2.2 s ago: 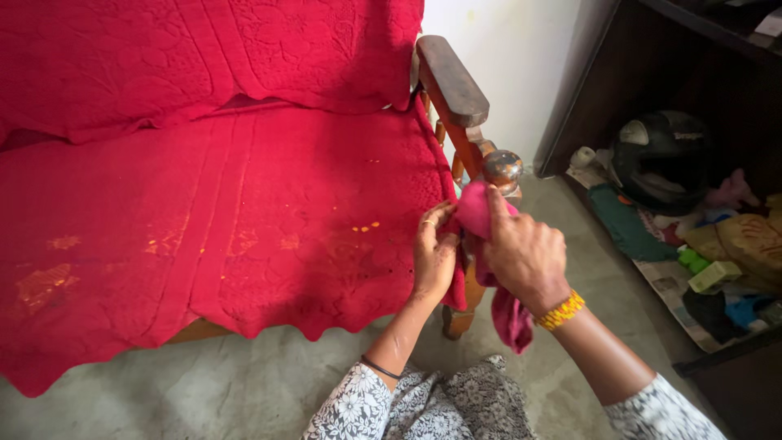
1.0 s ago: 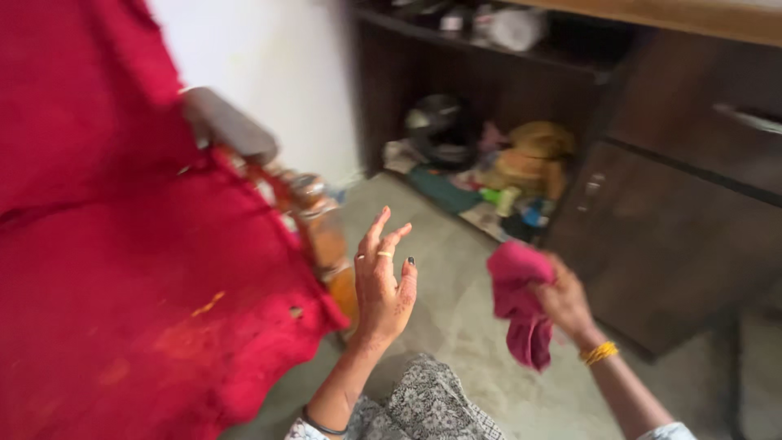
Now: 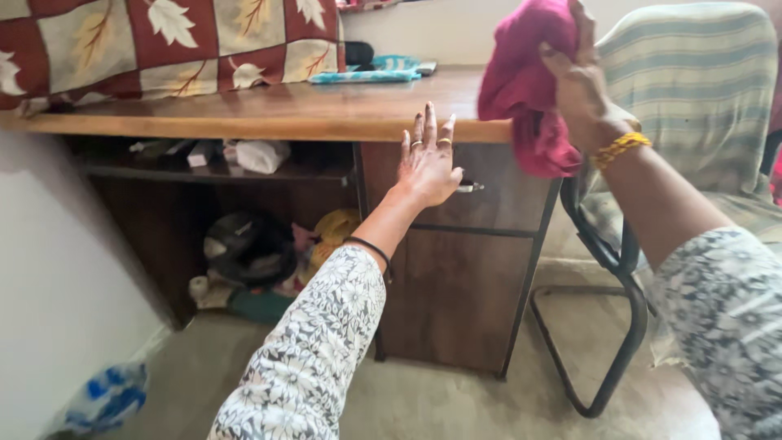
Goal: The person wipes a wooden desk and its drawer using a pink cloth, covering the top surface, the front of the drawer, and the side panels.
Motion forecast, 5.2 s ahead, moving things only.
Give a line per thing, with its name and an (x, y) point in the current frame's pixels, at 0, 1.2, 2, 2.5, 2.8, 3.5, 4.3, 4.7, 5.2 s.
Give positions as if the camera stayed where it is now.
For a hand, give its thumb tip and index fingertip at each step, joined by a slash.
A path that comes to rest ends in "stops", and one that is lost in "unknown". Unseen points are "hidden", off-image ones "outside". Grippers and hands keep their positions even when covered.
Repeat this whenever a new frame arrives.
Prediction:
pink cloth: (525, 83) (547, 118) (500, 116) (477, 105) (436, 104) (466, 122) (613, 105) stops
left hand: (459, 173)/(448, 116) (456, 106)/(443, 84) (452, 104)/(430, 79) (378, 121)/(359, 92) (320, 117)/(299, 93) (376, 118)/(358, 87) (565, 114)/(543, 91) (569, 112)/(533, 90) (566, 119)/(539, 114)
right hand: (547, 59)/(568, 17) (513, 127)/(526, 116) (460, 111)/(499, 96) (477, 121)/(461, 93) (438, 112)/(430, 104) (485, 143)/(471, 125) (592, 115)/(601, 105) (595, 111)/(603, 104) (598, 111)/(608, 103)

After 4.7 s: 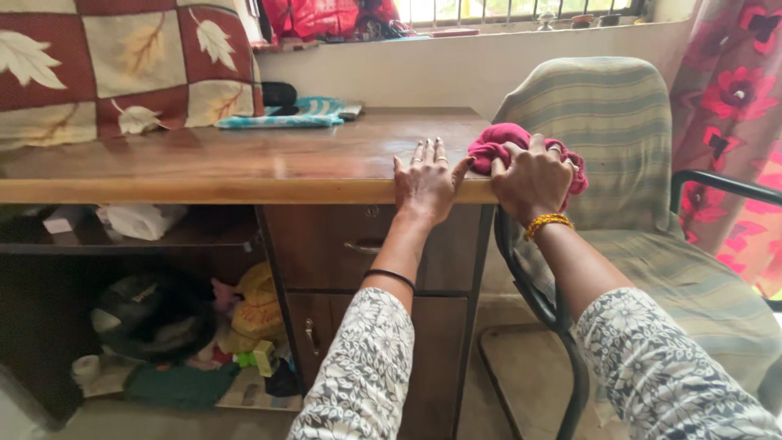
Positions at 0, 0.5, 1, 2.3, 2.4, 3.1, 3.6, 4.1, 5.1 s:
pink cloth: (516, 150) (515, 152) (500, 161) (466, 210) (466, 202) (461, 192) (462, 181) (459, 134) (476, 144)
left hand: (472, 159)/(437, 137) (471, 166)/(447, 160) (454, 186)/(456, 176) (434, 133)/(421, 119) (423, 123)/(423, 122) (427, 123)/(415, 111) (436, 141)/(427, 133) (439, 154)/(430, 154) (435, 141)/(431, 118)
right hand: (496, 157)/(504, 150) (500, 157)/(509, 149) (489, 172)/(502, 159) (424, 183)/(435, 154) (421, 179)/(420, 168) (433, 167)/(430, 172) (457, 201)/(453, 146) (488, 120)/(482, 105) (436, 159)/(440, 148)

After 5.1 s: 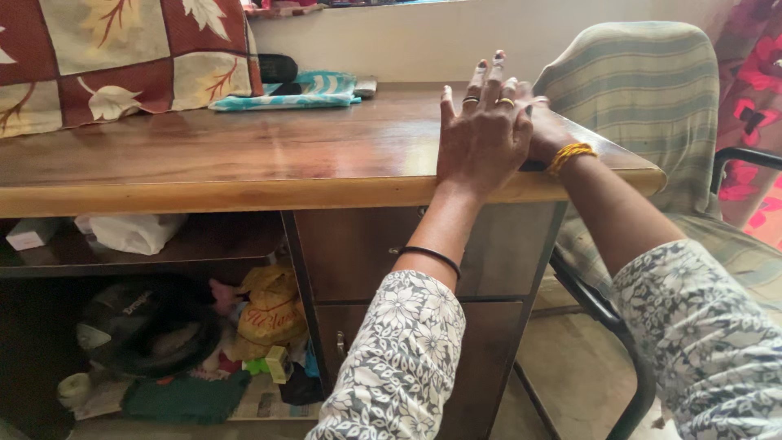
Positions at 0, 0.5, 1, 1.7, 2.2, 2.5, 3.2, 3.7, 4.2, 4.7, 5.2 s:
pink cloth: (554, 115) (570, 121) (428, 122) (533, 154) (606, 137) (594, 146) (295, 154) (114, 169) (6, 172) (32, 166) (170, 157)
left hand: (521, 112)/(510, 82) (549, 118)/(527, 84) (523, 92)/(496, 70) (530, 99)/(517, 63) (501, 128)/(471, 100) (492, 149)/(472, 134) (230, 172)/(225, 167) (81, 195)/(76, 183) outside outside (130, 179)/(119, 161)
right hand: (490, 134)/(490, 120) (542, 136)/(555, 119) (466, 136)/(468, 102) (511, 167)/(516, 143) (580, 157)/(591, 129) (556, 170)/(569, 129) (245, 180)/(250, 151) (76, 211)/(66, 179) outside outside (125, 178)/(121, 166)

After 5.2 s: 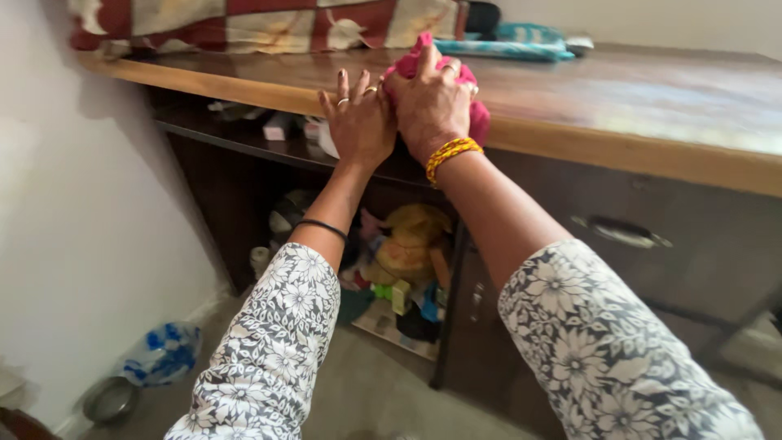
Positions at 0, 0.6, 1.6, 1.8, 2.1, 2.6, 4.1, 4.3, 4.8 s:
pink cloth: (437, 81) outside outside outside outside outside (723, 223) outside outside
left hand: (385, 96)/(379, 78) (722, 162)/(706, 111) outside outside outside (656, 271)/(626, 220) (660, 276)/(653, 231) (699, 285)/(701, 234) (658, 287)/(657, 246)
right hand: (398, 93)/(394, 82) (748, 127)/(746, 106) outside outside outside outside (704, 246)/(714, 221) outside outside

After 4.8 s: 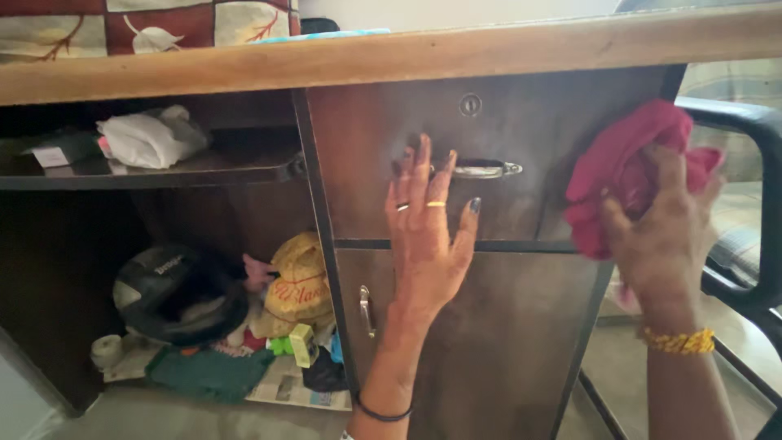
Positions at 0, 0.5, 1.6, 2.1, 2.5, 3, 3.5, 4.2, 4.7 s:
pink cloth: (628, 171) (423, 226) (481, 265) (633, 243) (625, 190) (614, 318) (635, 361) (398, 269) (334, 275)
left hand: (472, 208)/(450, 154) (359, 203)/(332, 166) (425, 263)/(414, 224) (518, 319)/(530, 253) (574, 288)/(577, 216) (580, 344)/(624, 311) (558, 363)/(586, 318) (369, 266)/(360, 242) (315, 277)/(309, 252)
right hand: (605, 203)/(654, 150) (411, 270)/(410, 215) (473, 296)/(466, 269) (613, 281)/(610, 262) (607, 227)/(631, 177) (576, 349)/(608, 317) (617, 371)/(658, 347) (389, 315)/(388, 265) (320, 314)/(329, 274)

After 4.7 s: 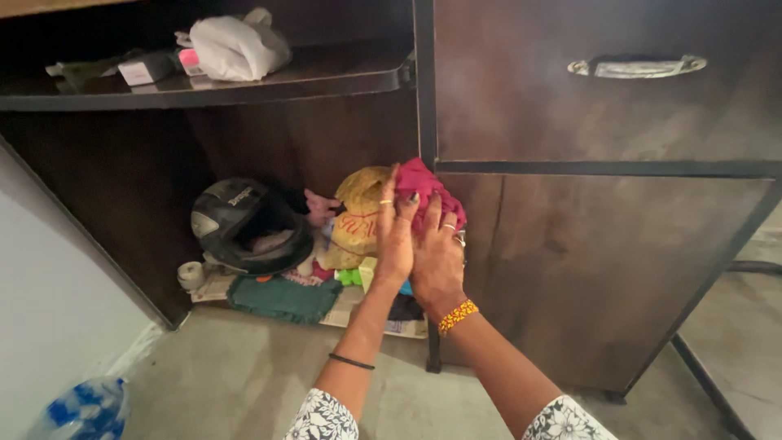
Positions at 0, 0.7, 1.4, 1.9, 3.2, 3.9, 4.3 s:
pink cloth: (428, 196) (497, 338) (637, 232) outside (715, 97) (600, 59) outside
left hand: (413, 198)/(399, 170) (453, 275)/(421, 262) (693, 252)/(714, 200) (780, 204)/(781, 136) (635, 103)/(611, 25) (603, 87)/(585, 33) (634, 117)/(624, 61)
right hand: (413, 238)/(423, 194) (495, 367)/(476, 347) (630, 274)/(648, 230) (759, 213)/(778, 175) (661, 162)/(745, 70) (601, 105)/(595, 43) outside

